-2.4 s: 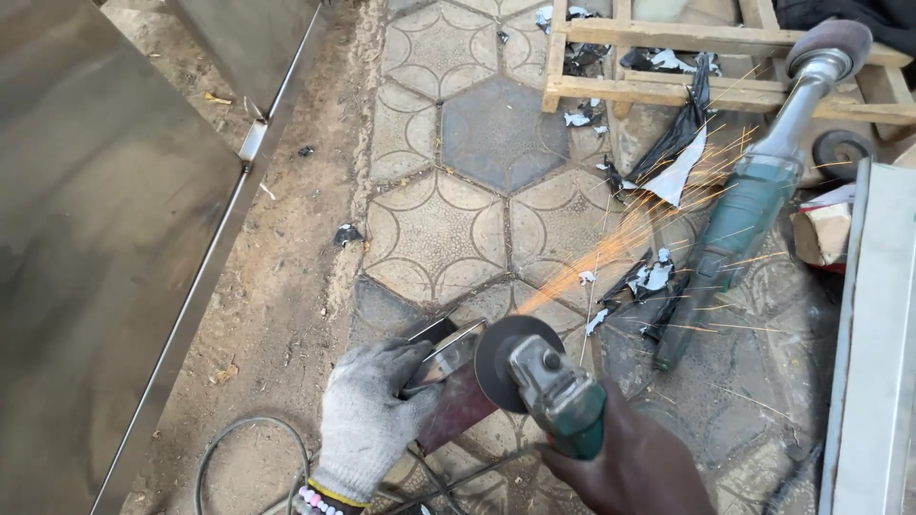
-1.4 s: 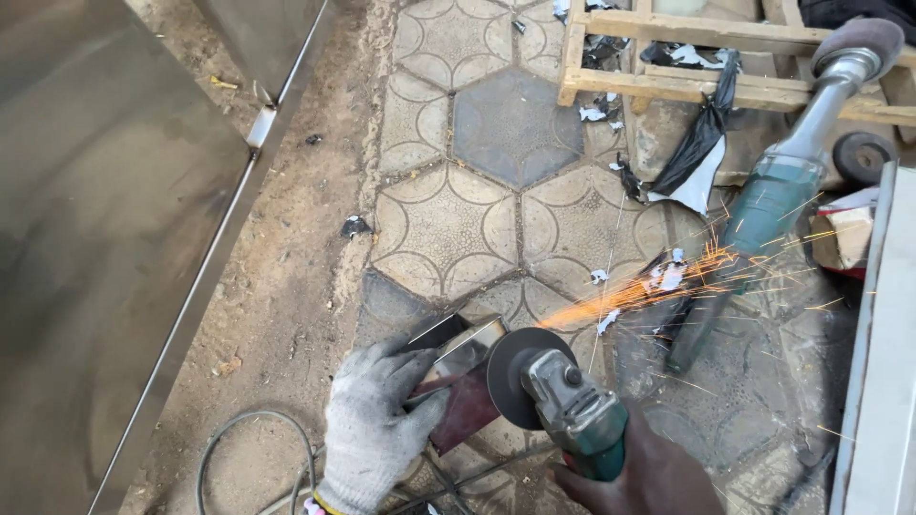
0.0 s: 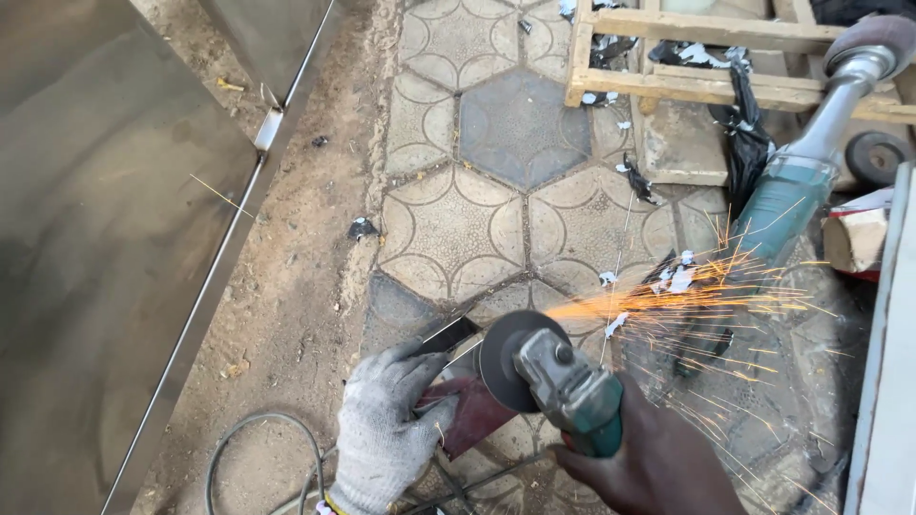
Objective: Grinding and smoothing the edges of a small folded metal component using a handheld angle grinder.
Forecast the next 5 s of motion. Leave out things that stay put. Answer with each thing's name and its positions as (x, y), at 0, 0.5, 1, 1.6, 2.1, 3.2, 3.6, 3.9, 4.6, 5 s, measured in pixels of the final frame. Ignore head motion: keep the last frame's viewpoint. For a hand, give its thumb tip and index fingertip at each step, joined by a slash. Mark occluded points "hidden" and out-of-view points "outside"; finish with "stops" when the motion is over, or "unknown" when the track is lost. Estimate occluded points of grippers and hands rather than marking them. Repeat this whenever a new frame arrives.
small teal angle grinder: (568, 392) (577, 410) (560, 389) (577, 401) (594, 436) (604, 422) (686, 451) (673, 465) (584, 324) (584, 325)
small folded metal component: (461, 383) (463, 384) (456, 386) (461, 383) (468, 382) (467, 382) (475, 385) (484, 349) (483, 342) (483, 341)
left hand: (447, 406)/(447, 359) (451, 404)/(447, 359) (448, 404)/(447, 361) (449, 400)/(445, 358) (450, 401)/(447, 356) (450, 397)/(441, 358) (493, 380)/(458, 370) (483, 340)/(474, 350) (472, 338)/(462, 327) (476, 335)/(455, 324)
right hand: (556, 456)/(604, 388) (570, 473)/(603, 406) (550, 457)/(596, 372) (563, 466)/(601, 386) (572, 491)/(612, 417) (587, 488)/(613, 401) (633, 499)/(665, 470) outside/(673, 471) (555, 372)/(588, 316) (558, 383)/(600, 340)

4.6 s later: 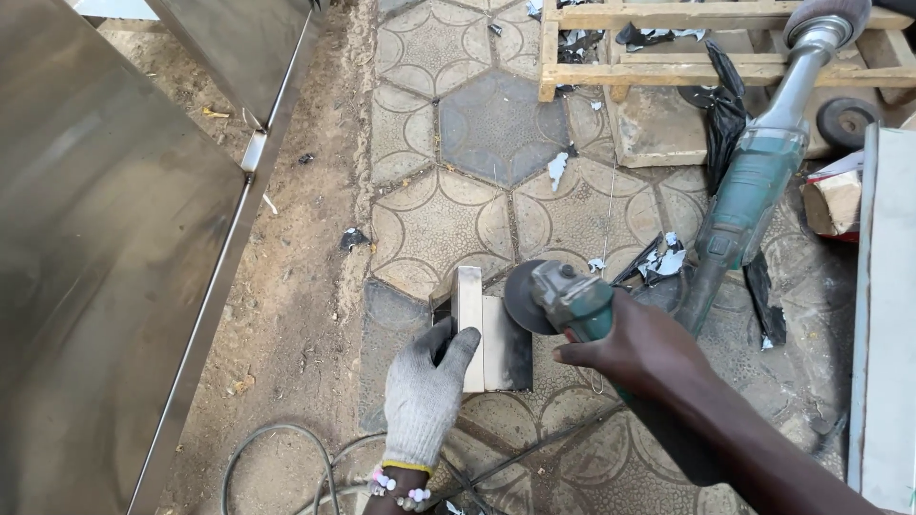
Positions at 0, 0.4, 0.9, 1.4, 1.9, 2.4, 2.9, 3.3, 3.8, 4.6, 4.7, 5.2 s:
small teal angle grinder: (578, 308) (578, 310) (541, 313) (548, 312) (611, 329) (607, 410) (624, 382) (613, 372) (587, 379) (600, 368) (578, 381) (595, 365)
left hand: (471, 331)/(462, 323) (474, 327)/(455, 320) (467, 333)/(453, 321) (465, 334)/(462, 325) (467, 336)/(457, 327) (471, 332)/(464, 338) (500, 329)/(476, 323) (497, 331)/(481, 357) (491, 331)/(475, 354) stops
right hand: (554, 356)/(582, 300) (558, 367)/(596, 322) (518, 368)/(562, 325) (524, 361)/(575, 332) (590, 379)/(625, 324) (583, 465)/(630, 428) (595, 430)/(659, 376) (588, 422)/(638, 390) (567, 438)/(617, 378) (582, 418)/(633, 388) (559, 439)/(615, 390) (575, 416)/(628, 378)

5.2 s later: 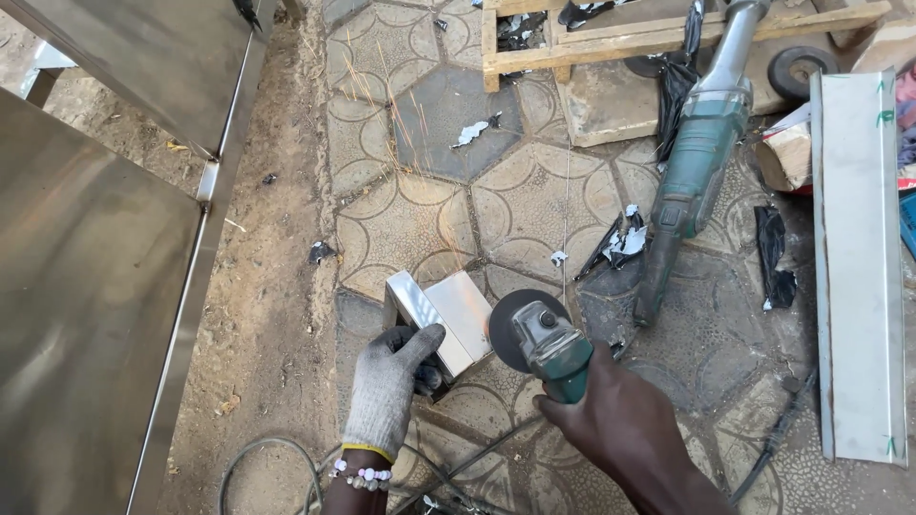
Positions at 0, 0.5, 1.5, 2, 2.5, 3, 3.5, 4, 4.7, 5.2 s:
small teal angle grinder: (552, 349) (536, 357) (545, 347) (555, 338) (572, 328) (566, 327) (548, 334) (544, 342) (564, 327) (573, 373)
right hand: (535, 401)/(587, 358) (522, 415)/(573, 360) (532, 405)/(586, 343) (539, 392)/(590, 346) (551, 385)/(601, 341) (545, 380)/(602, 339) (531, 386)/(585, 337) (524, 395)/(578, 321) (543, 375)/(593, 341) (552, 433)/(586, 380)

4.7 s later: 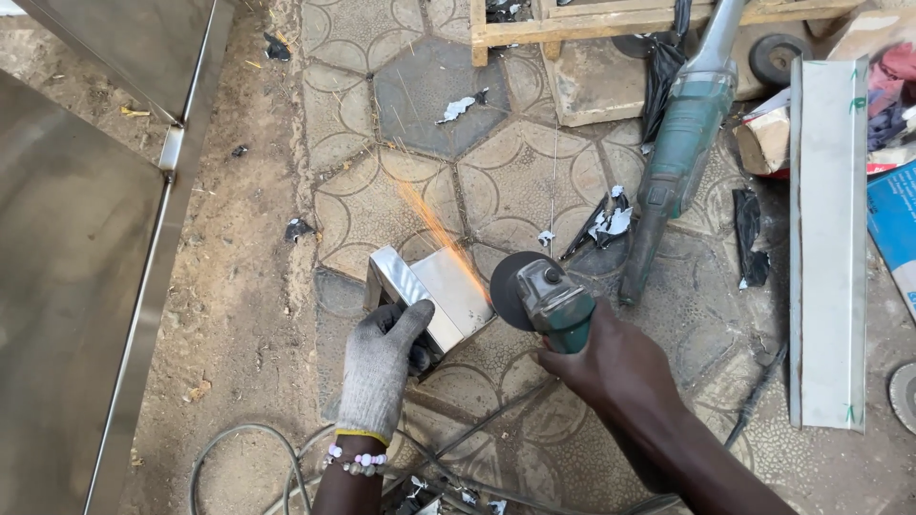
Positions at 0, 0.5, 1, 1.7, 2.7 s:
small teal angle grinder: (555, 303) (565, 349) (561, 356) (555, 346) (556, 318)
right hand: (535, 352)/(583, 317) (546, 408)/(577, 355) (544, 418)/(562, 369) (538, 402)/(566, 352) (538, 374)/(584, 328)

